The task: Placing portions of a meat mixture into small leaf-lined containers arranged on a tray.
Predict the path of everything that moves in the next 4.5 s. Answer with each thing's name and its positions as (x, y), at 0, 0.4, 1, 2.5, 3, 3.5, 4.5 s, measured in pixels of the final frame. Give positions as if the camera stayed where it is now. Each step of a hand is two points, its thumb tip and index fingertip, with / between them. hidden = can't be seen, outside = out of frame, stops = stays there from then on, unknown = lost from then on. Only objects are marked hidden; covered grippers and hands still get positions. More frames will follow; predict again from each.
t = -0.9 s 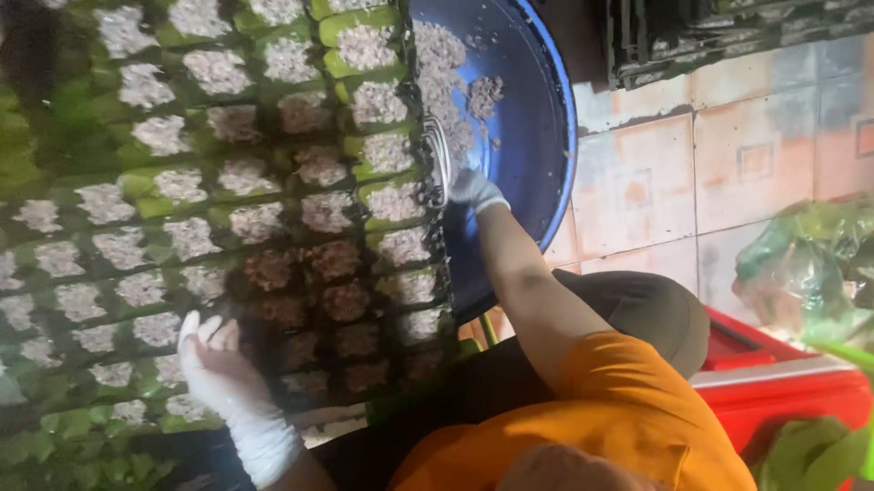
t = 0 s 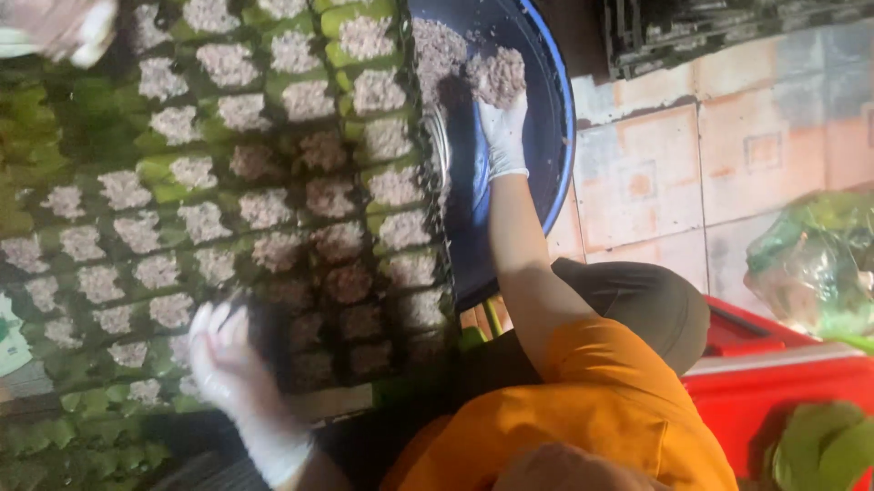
handful of pink minced meat mixture: (497, 76) (411, 184) (161, 325) (28, 423) (58, 391) (63, 397) (21, 440)
left hand: (195, 336)/(206, 308) (308, 256)/(318, 214) (145, 301)/(138, 281) outside (14, 400)/(8, 356) (29, 396)/(15, 371) outside
right hand: (521, 75)/(509, 58) (426, 178)/(413, 153) (152, 360)/(130, 326) (130, 316)/(120, 304) (85, 324)/(94, 317) (69, 383)/(52, 372) (134, 386)/(131, 380)

